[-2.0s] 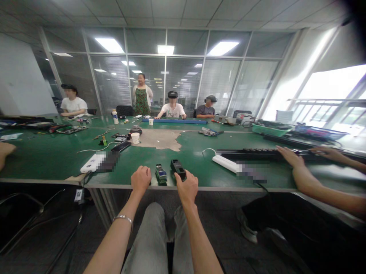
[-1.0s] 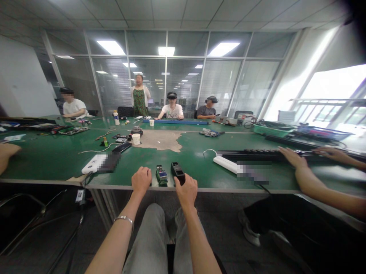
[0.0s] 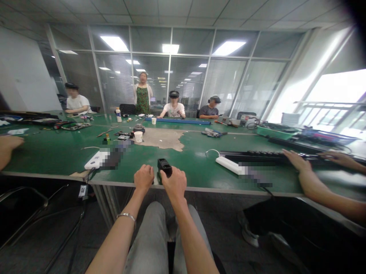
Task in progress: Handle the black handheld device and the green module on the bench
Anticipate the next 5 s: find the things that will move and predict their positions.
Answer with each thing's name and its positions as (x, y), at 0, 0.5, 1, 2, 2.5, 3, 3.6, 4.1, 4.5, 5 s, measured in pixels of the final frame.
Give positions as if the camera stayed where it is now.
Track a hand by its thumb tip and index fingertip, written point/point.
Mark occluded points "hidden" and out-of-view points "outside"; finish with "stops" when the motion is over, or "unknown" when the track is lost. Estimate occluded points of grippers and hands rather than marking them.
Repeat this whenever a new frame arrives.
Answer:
black handheld device casing: (164, 167) (163, 172) (164, 172) (180, 170) (180, 171) (180, 172) (167, 165) (164, 170) stops
right hand: (164, 171)/(169, 171) (162, 179)/(169, 175) (163, 177)/(171, 173) (182, 174)/(188, 170) (179, 176)/(190, 170) (181, 176)/(186, 172) (169, 171)/(174, 168) (164, 174)/(169, 170) (163, 177)/(174, 169) (166, 191)/(173, 178)

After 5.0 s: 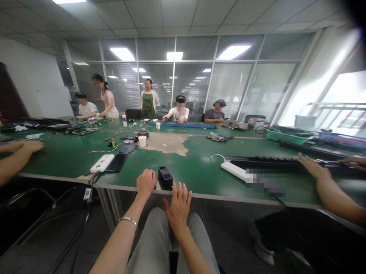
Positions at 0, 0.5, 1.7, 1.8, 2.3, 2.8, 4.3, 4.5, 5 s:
black handheld device casing: (165, 177) (165, 177) (179, 167) (182, 172) (182, 175) (181, 175) (166, 169) (166, 170) (164, 175)
left hand: (155, 172)/(153, 176) (155, 172)/(153, 176) (155, 172)/(154, 176) (156, 172)/(155, 176) (159, 174)/(158, 176) (160, 175)/(161, 171) (155, 172)/(154, 177) stops
right hand: (167, 196)/(175, 184) (166, 193)/(177, 182) (180, 173)/(186, 168) (183, 176)/(190, 172) (183, 181)/(189, 175) (181, 181)/(188, 174) (165, 174)/(171, 169) (164, 174)/(170, 169) (164, 181)/(170, 174)

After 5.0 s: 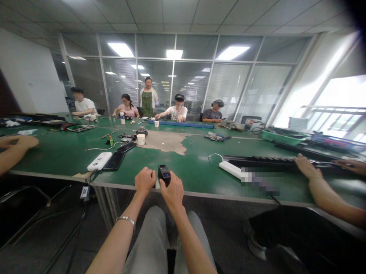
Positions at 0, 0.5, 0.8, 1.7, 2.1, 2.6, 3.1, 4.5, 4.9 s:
black handheld device casing: (164, 174) (163, 174) (164, 174) (179, 168) (179, 172) (180, 173) (179, 171) (163, 174) (163, 174)
right hand: (164, 180)/(170, 172) (162, 180)/(169, 171) (163, 180)/(169, 172) (179, 174)/(186, 168) (179, 178)/(185, 171) (178, 178)/(189, 171) (179, 174)/(185, 172) (160, 180)/(171, 170) (161, 180)/(173, 171)

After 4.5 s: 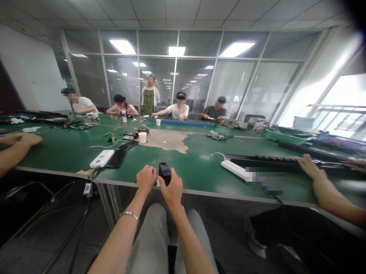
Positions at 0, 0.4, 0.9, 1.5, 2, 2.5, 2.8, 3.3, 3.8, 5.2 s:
black handheld device casing: (165, 172) (165, 172) (166, 173) (167, 167) (181, 168) (181, 171) (181, 172) (182, 170) (169, 166) (165, 172)
right hand: (162, 177)/(173, 169) (163, 178)/(175, 169) (164, 177)/(170, 172) (166, 171)/(174, 166) (180, 171)/(188, 169) (180, 175)/(186, 172) (181, 176)/(186, 173) (182, 173)/(187, 173) (169, 168)/(174, 168) (165, 177)/(173, 169)

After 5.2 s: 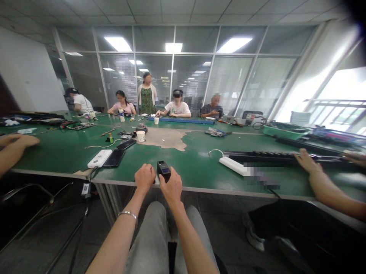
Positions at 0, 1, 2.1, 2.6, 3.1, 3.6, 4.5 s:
black handheld device casing: (164, 170) (173, 159) (180, 170) (180, 169) (167, 163) (164, 168) (164, 170)
right hand: (163, 175)/(171, 167) (173, 164)/(179, 159) (179, 174)/(189, 167) (181, 173)/(186, 169) (168, 167)/(173, 163) (163, 172)/(169, 166) (163, 175)/(169, 169)

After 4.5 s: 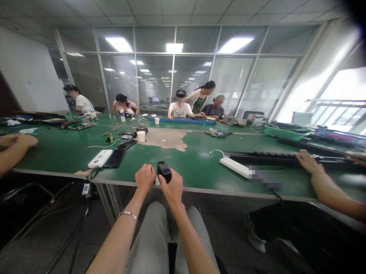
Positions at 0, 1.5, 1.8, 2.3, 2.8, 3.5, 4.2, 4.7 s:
black handheld device casing: (164, 170) (179, 170) (179, 170) (178, 170) (171, 162) (163, 168) stops
right hand: (163, 176)/(169, 169) (179, 173)/(185, 168) (179, 174)/(189, 167) (180, 176)/(185, 168) (172, 167)/(178, 161) (163, 172)/(169, 165) (161, 175)/(172, 166) (163, 174)/(168, 170)

